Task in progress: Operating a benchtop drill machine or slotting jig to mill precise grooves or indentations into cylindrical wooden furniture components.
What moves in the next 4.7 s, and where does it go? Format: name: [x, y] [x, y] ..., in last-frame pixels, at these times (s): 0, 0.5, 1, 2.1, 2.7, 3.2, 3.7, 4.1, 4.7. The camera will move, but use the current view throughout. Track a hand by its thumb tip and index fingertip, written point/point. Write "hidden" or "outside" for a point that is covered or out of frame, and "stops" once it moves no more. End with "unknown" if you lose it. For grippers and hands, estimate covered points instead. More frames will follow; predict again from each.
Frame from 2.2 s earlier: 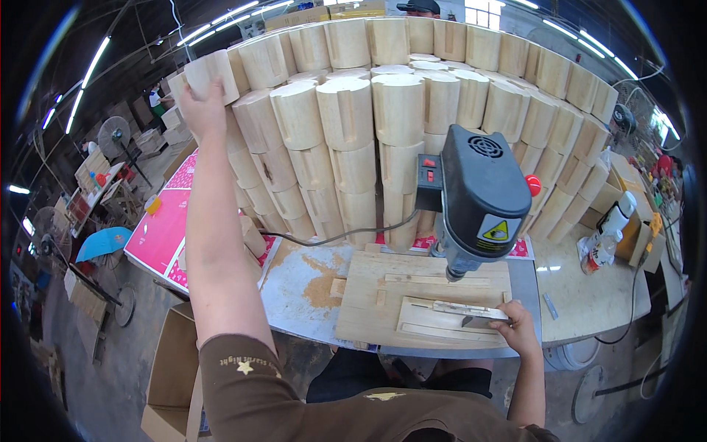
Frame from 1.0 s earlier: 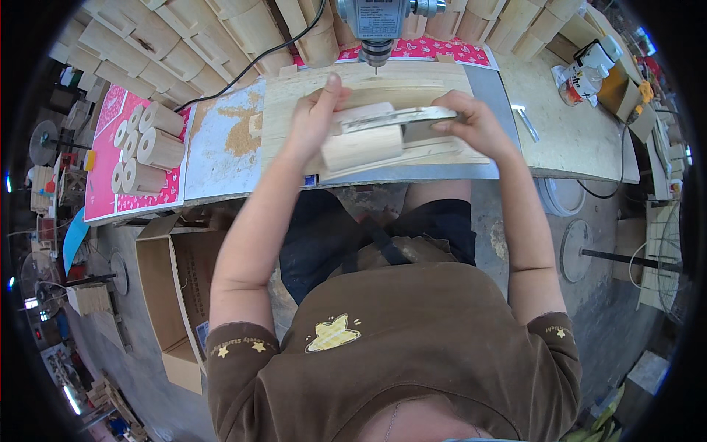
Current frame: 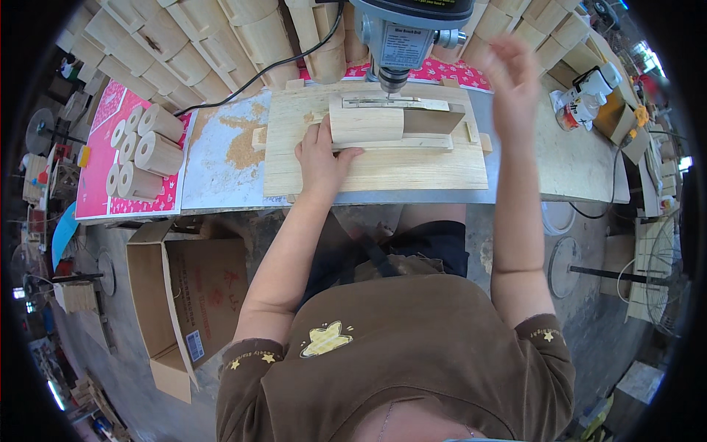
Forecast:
grooved wooden cylinder: [367, 119] [365, 120] [362, 120] [397, 120] [325, 130] [361, 147] [380, 114] [364, 120] [362, 120]
wooden jig with metal guide: [411, 124] [410, 126] [407, 126] [441, 129] [414, 130] [410, 146] [425, 121] [409, 127] [410, 124]
drill press feed lever with red knob: hidden [470, 48] [470, 48] hidden hidden hidden hidden hidden [469, 66]
left hand: [361, 152]/[329, 116] [356, 152]/[328, 120] [354, 153]/[328, 121] [381, 151]/[364, 123] [312, 156]/[299, 142] [329, 120]/[328, 143] [370, 158]/[344, 119] [350, 156]/[331, 120] [350, 153]/[328, 122]
right hand: [479, 54]/[492, 35] [490, 54]/[488, 54] [492, 51]/[488, 59] outside [445, 122]/[451, 110] [433, 144]/[438, 123] [435, 117]/[438, 89] [491, 45]/[506, 27] [462, 103]/[463, 104]

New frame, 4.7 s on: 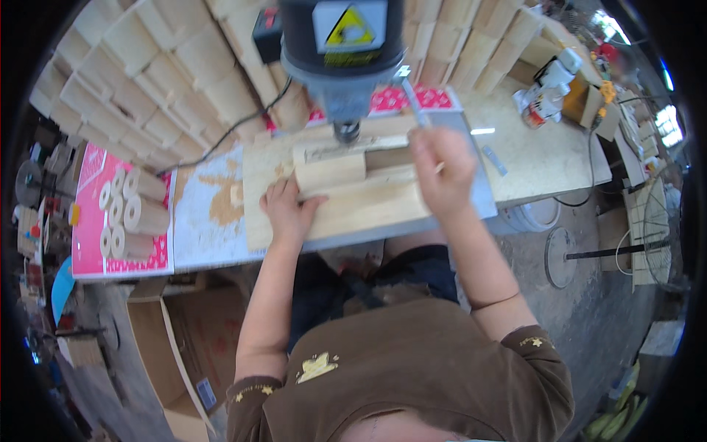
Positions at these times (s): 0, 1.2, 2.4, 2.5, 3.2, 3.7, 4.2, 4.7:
grooved wooden cylinder: [329, 166] [361, 159] [288, 211] [265, 218] [304, 202] [318, 195] [340, 164] [336, 165]
wooden jig with metal guide: [376, 162] [399, 160] [374, 188] [378, 190] [378, 195] [379, 191] [385, 162] [381, 163]
left hand: [323, 200]/[298, 173] [350, 194]/[326, 164] [275, 240]/[261, 227] [251, 229]/[242, 222] [273, 182]/[278, 197] [290, 171]/[296, 189] [340, 208]/[309, 174] [327, 201]/[308, 173]
right hand: [415, 142]/[416, 144] [402, 146]/[404, 140] [411, 172]/[412, 155] [412, 174]/[416, 157] [414, 182]/[416, 165] [413, 177]/[414, 161] [394, 154]/[389, 116] outside

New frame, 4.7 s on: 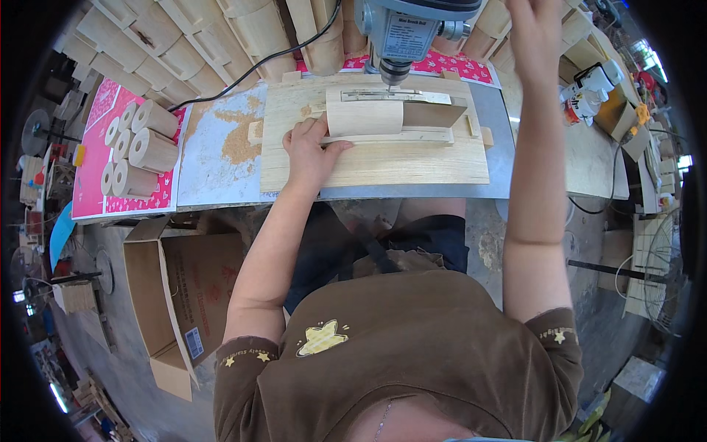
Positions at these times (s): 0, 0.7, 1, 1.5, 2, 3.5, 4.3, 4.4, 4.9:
grooved wooden cylinder: [365, 113] [366, 114] [380, 111] [391, 110] [395, 110] [157, 143] [111, 119] stops
wooden jig with metal guide: [412, 118] [413, 120] [426, 117] [436, 118] [438, 119] [402, 151] [410, 156] [409, 154] [403, 152]
left hand: [349, 149]/[333, 117] [349, 148]/[335, 117] [362, 145]/[348, 115] [372, 145]/[356, 115] [376, 142]/[361, 115] [155, 149]/[133, 145] [97, 98]/[83, 103] [69, 66]/[56, 78] unknown
right hand: outside [449, 101]/[450, 97] outside [453, 95]/[452, 101] outside [459, 146]/[461, 125] [464, 162]/[468, 140] stops

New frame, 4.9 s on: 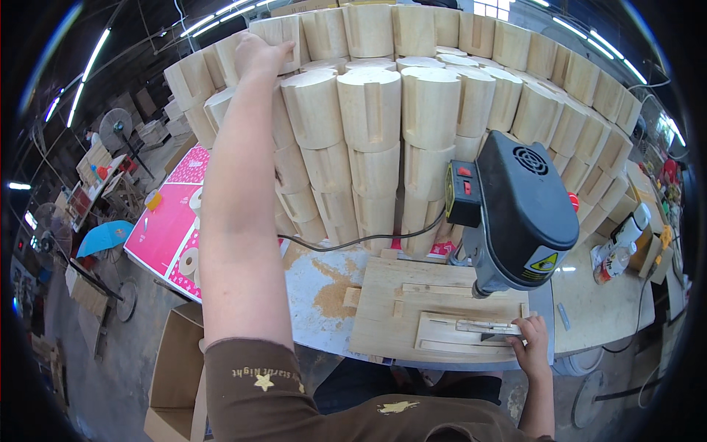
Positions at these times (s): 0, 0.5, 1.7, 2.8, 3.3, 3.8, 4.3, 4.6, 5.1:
grooved wooden cylinder: [277, 44] [365, 250] [442, 329] [445, 295] [428, 298] [460, 297] [468, 290] [478, 290] [481, 283]
wooden jig with metal guide: [468, 334] [467, 334] [484, 340] [482, 307] [473, 308] [499, 308] [504, 301] [513, 303] [515, 303]
drill press feed lever with red knob: hidden [576, 214] hidden hidden [529, 285] [531, 282] [532, 280] [539, 276] [572, 182]
left hand: [293, 45]/[250, 38] [359, 247]/[353, 211] [437, 287]/[440, 292] [432, 325]/[424, 297] [423, 326]/[417, 306] [446, 326]/[438, 303] [450, 323]/[438, 297] [455, 323]/[443, 294] [464, 318]/[455, 293]
right hand: [511, 341]/[517, 325] [511, 336]/[516, 320] [494, 336]/[499, 321] [566, 181]/[557, 180] [508, 310]/[511, 308] [567, 181]/[568, 186] [522, 301]/[520, 297] [534, 296]/[531, 292] [567, 201]/[568, 184]

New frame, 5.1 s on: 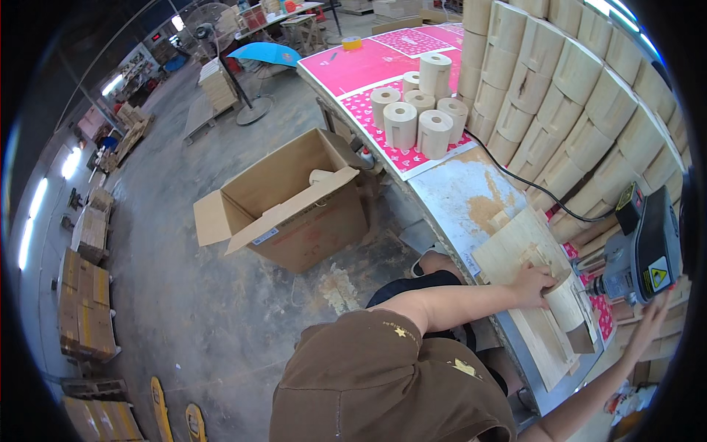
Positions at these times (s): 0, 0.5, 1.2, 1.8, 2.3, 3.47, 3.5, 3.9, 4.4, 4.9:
grooved wooden cylinder: [568, 302] [541, 293] [526, 282] [547, 304] [549, 286] [551, 294] [555, 294] stops
wooden jig with metal guide: [578, 337] [548, 333] [546, 327] [556, 335] [565, 315] [563, 325] [567, 325] stops
drill press feed lever with red knob: [669, 287] hidden hidden hidden hidden [648, 304] [646, 304] [625, 313] [635, 308] hidden
left hand: [542, 313]/[552, 288] [517, 296]/[523, 278] [532, 261]/[511, 264] [544, 262]/[530, 279] [521, 294]/[536, 263] [525, 298]/[541, 270] [528, 299]/[544, 272] [532, 306]/[546, 277] [529, 304]/[545, 276] [535, 301]/[541, 281]
right hand: [656, 301]/[664, 292] [572, 343]/[582, 333] [567, 346]/[579, 338] [563, 340]/[576, 329] [573, 317]/[596, 304] [664, 303]/[661, 310] [675, 291]/[673, 299] [621, 332]/[617, 325] [643, 314]/[644, 311] [583, 324]/[593, 322]

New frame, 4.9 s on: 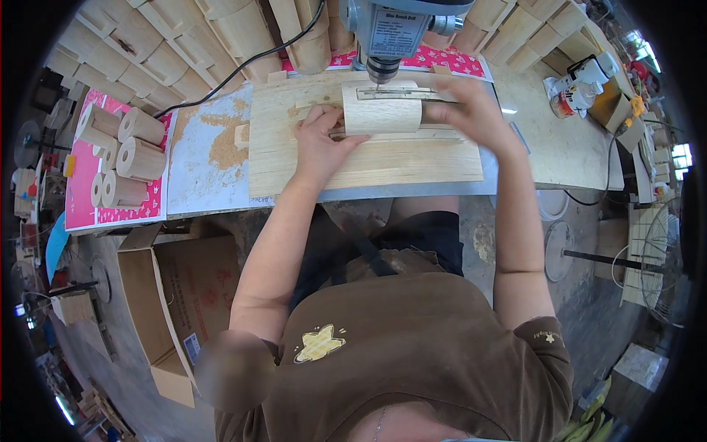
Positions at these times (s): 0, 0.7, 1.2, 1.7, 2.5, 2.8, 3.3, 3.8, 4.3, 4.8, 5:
grooved wooden cylinder: [382, 108] [325, 151] [379, 107] [354, 112] [356, 113] [387, 109] [388, 108] [387, 108] [357, 126] [102, 153] [99, 154]
wooden jig with metal guide: [430, 115] [400, 148] [427, 115] [402, 117] [404, 118] [434, 117] [434, 115] [434, 116] [419, 143] [401, 172] [397, 182]
left hand: [364, 139]/[349, 117] [299, 131]/[298, 154] [367, 151]/[342, 116] [338, 150]/[320, 118] [340, 148]/[321, 118] [368, 142]/[350, 109] [367, 145]/[349, 111] [370, 144]/[351, 111] [334, 158]/[320, 127] [100, 155]/[85, 160] [95, 152]/[82, 157]
right hand: [437, 101]/[446, 88] [447, 141]/[448, 123] [441, 113]/[445, 91] unknown

